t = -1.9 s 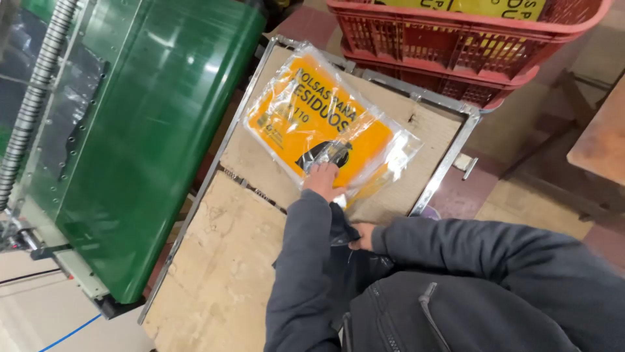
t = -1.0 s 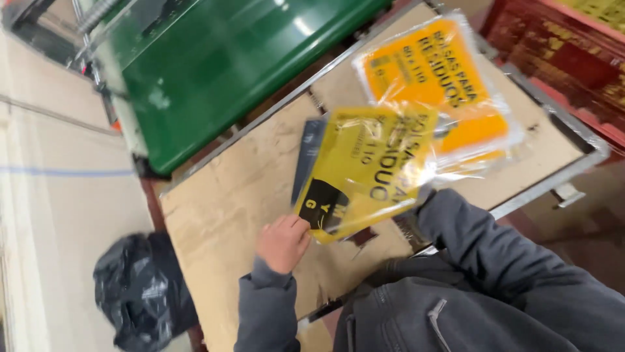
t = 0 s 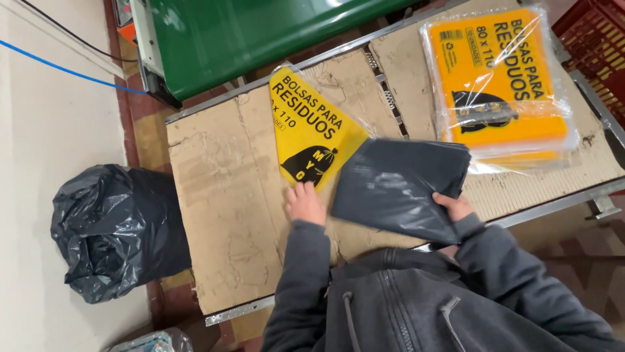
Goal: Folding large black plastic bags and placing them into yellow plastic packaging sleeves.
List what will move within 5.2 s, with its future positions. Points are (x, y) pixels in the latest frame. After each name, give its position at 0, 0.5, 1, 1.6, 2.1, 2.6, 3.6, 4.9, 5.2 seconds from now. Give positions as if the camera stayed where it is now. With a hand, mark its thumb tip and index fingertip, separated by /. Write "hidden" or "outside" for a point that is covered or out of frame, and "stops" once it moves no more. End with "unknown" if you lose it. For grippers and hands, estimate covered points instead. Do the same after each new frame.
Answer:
black plastic bag: (402, 188) (356, 203) (375, 205) (364, 145) (419, 155) outside hidden hidden hidden
yellow printed packaging sleeve: (311, 132) (306, 132) (357, 175) (362, 139) (421, 146) outside outside hidden hidden
black plastic bag: outside outside outside outside outside outside outside (309, 164) (312, 138)
left hand: (316, 196)/(311, 186) (296, 199)/(290, 185) (332, 250)/(337, 230) (352, 207)/(355, 194) unknown
right hand: (435, 194)/(432, 188) (368, 144)/(372, 138) (418, 203)/(419, 201) (401, 188)/(394, 202) (436, 136)/(421, 137) outside (460, 143)/(463, 152) (432, 190)/(429, 186) (419, 113)/(415, 112)

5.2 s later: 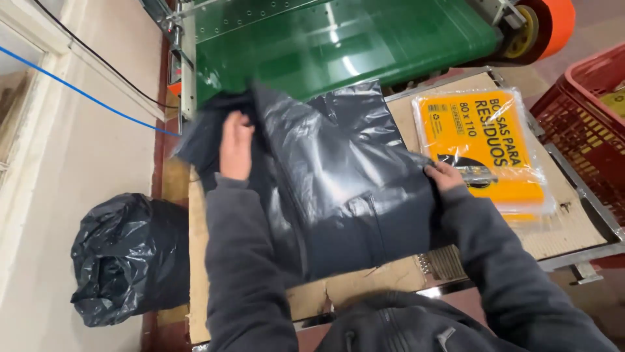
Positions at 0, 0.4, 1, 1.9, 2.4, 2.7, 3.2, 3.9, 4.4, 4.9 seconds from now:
black plastic bag: (327, 181) (336, 184) (315, 179) (326, 182) (334, 173) (322, 186) (330, 195) (299, 224) (326, 221) (378, 236)
left hand: (246, 139)/(238, 126) (271, 266)/(262, 277) (256, 299)/(251, 304) (337, 169)/(329, 151) (263, 139)/(285, 142) (234, 166)/(245, 166) (245, 163)/(247, 157) (308, 249)/(297, 233) (293, 292)/(277, 257) (321, 276)/(324, 275)
right hand: (428, 171)/(425, 170) (446, 221)/(457, 203) (452, 226)/(456, 210) (372, 115)/(385, 94) (388, 100)/(393, 95) (411, 134)/(401, 133) (377, 116)/(376, 111) (362, 229)/(358, 215) (372, 229)/(378, 203) (339, 306)/(335, 295)

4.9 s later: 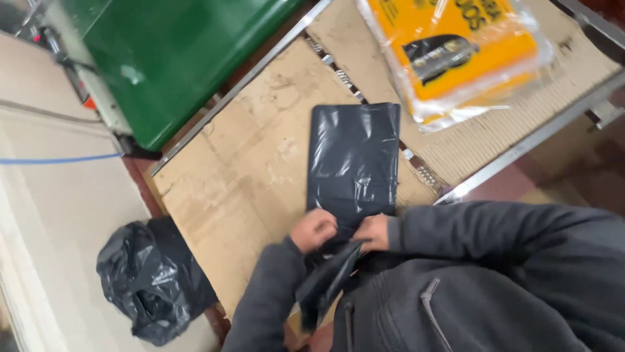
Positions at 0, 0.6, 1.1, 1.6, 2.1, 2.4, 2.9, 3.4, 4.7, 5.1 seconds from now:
black plastic bag: (350, 191) (355, 172) (390, 164) (413, 172) (416, 155) (419, 140) (430, 118) (375, 156) (345, 163) (343, 156)
yellow printed packaging sleeve: (454, 39) (454, 39) (454, 39) (466, 10) (492, 19) (417, 113) (270, 140) (262, 156) (326, 143) (339, 153)
left hand: (329, 232)/(332, 229) (308, 190)/(305, 196) (369, 145)/(360, 134) (447, 86)/(450, 74) (416, 72)/(417, 68) (328, 158)/(331, 153) (309, 179)/(299, 176) (300, 203)/(285, 192) (323, 207)/(309, 191) (369, 192)/(369, 184)
right hand: (361, 246)/(353, 237) (386, 206)/(391, 197) (413, 153)/(423, 93) (427, 171)/(421, 165) (447, 153)/(440, 149) (430, 123)/(425, 122) (474, 124)/(468, 116) (411, 154)/(408, 150) (389, 126)/(389, 131) (384, 181)/(376, 148)

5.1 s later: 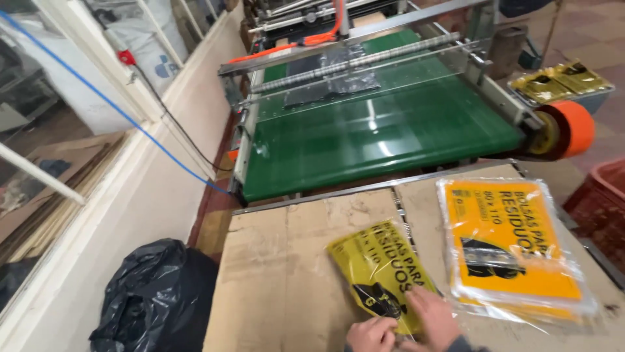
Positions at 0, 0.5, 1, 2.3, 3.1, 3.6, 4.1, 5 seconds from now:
black plastic bag: (383, 282) (467, 267) outside hidden hidden hidden hidden hidden
yellow printed packaging sleeve: (381, 277) (470, 263) outside hidden hidden hidden hidden hidden
black plastic bag: (330, 76) (330, 76) (330, 76) (330, 76) (315, 250) (322, 244) (341, 243) (334, 264)
right hand: (406, 326)/(413, 293) (514, 286)/(518, 273) outside (412, 312)/(429, 310) (426, 294)/(441, 274) (437, 251)/(435, 243) (443, 285)/(450, 289) (393, 205)/(412, 197)

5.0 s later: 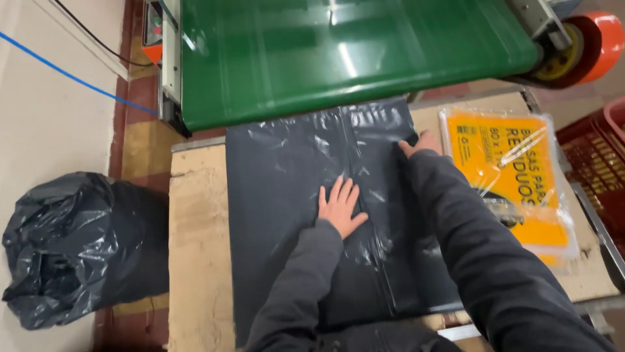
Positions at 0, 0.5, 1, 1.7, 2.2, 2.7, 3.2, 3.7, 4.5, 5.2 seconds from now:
black plastic bag: (332, 215) (354, 196) (351, 230) (338, 238) (341, 247) (366, 253) (390, 268) (417, 269) (457, 315) (454, 290)
yellow printed packaging sleeve: (510, 181) (510, 181) (510, 181) (510, 181) (510, 181) (510, 181) (510, 181) (510, 181) (529, 198) (566, 220)
left hand: (365, 214)/(355, 184) (273, 147)/(295, 152) (248, 183)/(235, 170) (246, 271)/(250, 259) (343, 253)/(327, 224) (272, 299)/(271, 295) (309, 257)/(317, 265) (359, 236)/(345, 229) (500, 258)/(510, 248) (530, 232)/(530, 229)
right hand: (402, 143)/(423, 133) (432, 126)/(431, 117) (439, 161)/(429, 153) (457, 228)/(445, 220) (349, 236)/(358, 206) (337, 303)/(331, 264) (385, 303)/(375, 304) (413, 312)/(411, 302) (429, 297)/(424, 285) (450, 293)/(443, 281)

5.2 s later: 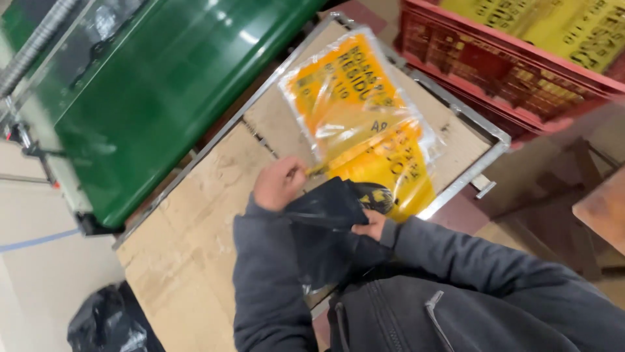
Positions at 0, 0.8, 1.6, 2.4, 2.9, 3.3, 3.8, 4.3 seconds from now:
black plastic bag: (330, 235) (350, 159) (293, 240) (295, 256) (241, 303) (311, 250) outside outside
yellow printed packaging sleeve: (347, 132) (212, 239) (202, 236) (265, 251) (234, 296) (310, 248) outside outside
yellow printed packaging sleeve: (391, 176) (391, 176) (391, 176) (391, 176) (391, 176) (391, 176) (374, 175) (358, 117)
left hand: (302, 173)/(303, 170) (253, 279)/(243, 276) (240, 289)/(229, 287) (270, 308)/(254, 294) unknown
right hand: (352, 230)/(345, 222) (362, 185)/(359, 169) (323, 259)/(323, 261) (311, 235)/(314, 230) (272, 342)/(227, 297) (364, 245)/(345, 219) (391, 145)/(396, 140) (359, 140)/(348, 115)

